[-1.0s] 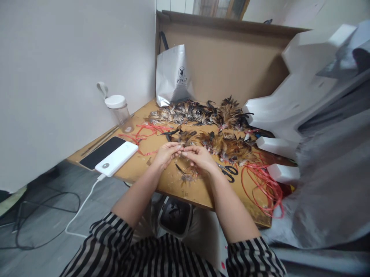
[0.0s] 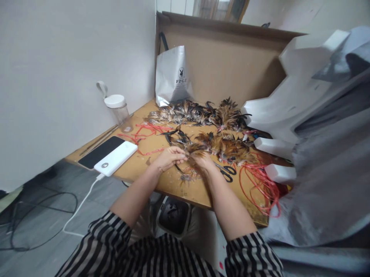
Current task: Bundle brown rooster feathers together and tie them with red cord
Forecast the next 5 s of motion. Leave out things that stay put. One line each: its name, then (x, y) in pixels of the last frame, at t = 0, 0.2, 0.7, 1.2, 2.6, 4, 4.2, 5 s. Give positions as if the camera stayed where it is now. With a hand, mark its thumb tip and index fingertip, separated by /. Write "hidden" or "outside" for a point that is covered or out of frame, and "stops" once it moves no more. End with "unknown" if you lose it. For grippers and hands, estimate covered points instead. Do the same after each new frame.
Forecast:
brown feather bundle: (194, 151) (194, 147) (185, 145) (192, 150) (185, 145) stops

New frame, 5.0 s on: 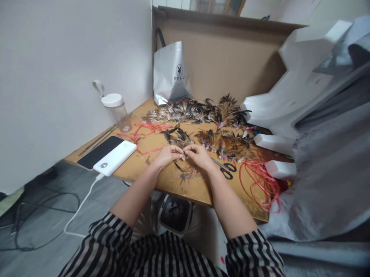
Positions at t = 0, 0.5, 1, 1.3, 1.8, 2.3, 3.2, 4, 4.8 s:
brown feather bundle: (184, 145) (184, 146) (181, 147) (180, 146) (180, 145) (183, 146) (181, 147) (189, 138) (191, 139)
left hand: (184, 156)/(183, 154) (184, 157)/(185, 154) (179, 156)/(182, 154) (177, 156)/(181, 156) (177, 156)/(179, 156) (175, 155)/(177, 156) (177, 147)/(179, 152) (188, 143)/(186, 139) (189, 145)/(187, 143)
right hand: (186, 153)/(183, 154) (186, 155)/(182, 156) (183, 158)/(183, 159) (183, 158)/(180, 156) (183, 157)/(181, 157) (188, 155)/(187, 155) (185, 154)/(183, 154) (190, 144)/(190, 145) (189, 145)/(191, 147)

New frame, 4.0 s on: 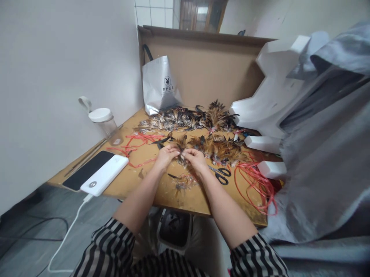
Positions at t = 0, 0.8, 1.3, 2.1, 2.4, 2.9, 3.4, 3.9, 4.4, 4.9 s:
left hand: (181, 153)/(178, 148) (182, 154)/(180, 152) (180, 155)/(179, 155) (179, 154)/(179, 155) (179, 153)/(179, 155) (183, 157)/(182, 158) (182, 156)/(181, 157) stops

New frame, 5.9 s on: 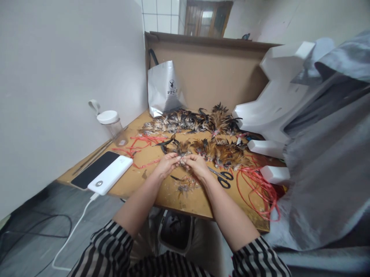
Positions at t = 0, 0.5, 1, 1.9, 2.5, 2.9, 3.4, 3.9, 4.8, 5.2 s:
brown feather bundle: (183, 152) (190, 149) (192, 145) (185, 138) (181, 139) (179, 141) (207, 129) (262, 152) (252, 159) (242, 159)
right hand: (183, 159)/(183, 161) (185, 157)/(188, 161) (186, 155)/(188, 160) (185, 156)/(187, 160) (184, 156)/(186, 158) (184, 156)/(185, 159) (206, 151)/(209, 157) (249, 164)/(253, 172) (254, 162)/(255, 160) (242, 160)/(243, 157)

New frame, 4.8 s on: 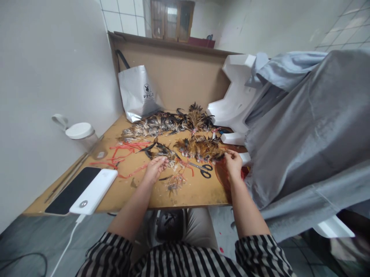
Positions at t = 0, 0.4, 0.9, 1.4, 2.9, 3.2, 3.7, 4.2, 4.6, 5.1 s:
brown feather bundle: (220, 155) (214, 155) (211, 152) stops
small tuft of light brown feathers: (165, 156) (165, 157) (163, 156) (157, 155) (164, 156) stops
left hand: (165, 159)/(166, 158) (165, 160)/(166, 159) (160, 157)/(162, 156) (152, 155)/(155, 155) (167, 158)/(167, 159) stops
right hand: (225, 153)/(226, 151) (217, 152)/(218, 150) (208, 148)/(207, 147) (178, 154)/(178, 156) (170, 159)/(170, 161) (169, 160)/(169, 162) (171, 157)/(169, 157) (171, 158)/(171, 162) (169, 161)/(170, 163) (172, 156)/(172, 158)

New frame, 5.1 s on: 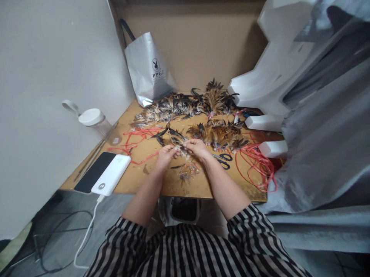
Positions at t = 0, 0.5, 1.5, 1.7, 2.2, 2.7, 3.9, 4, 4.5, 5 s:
right hand: (183, 144)/(184, 146) (181, 148)/(181, 149) (181, 149)/(182, 150) (180, 150)/(181, 151) (179, 149)/(179, 149) (179, 150)/(178, 152) (178, 147)/(178, 150) (177, 148)/(177, 152) (177, 149)/(178, 150) (178, 145)/(181, 146)

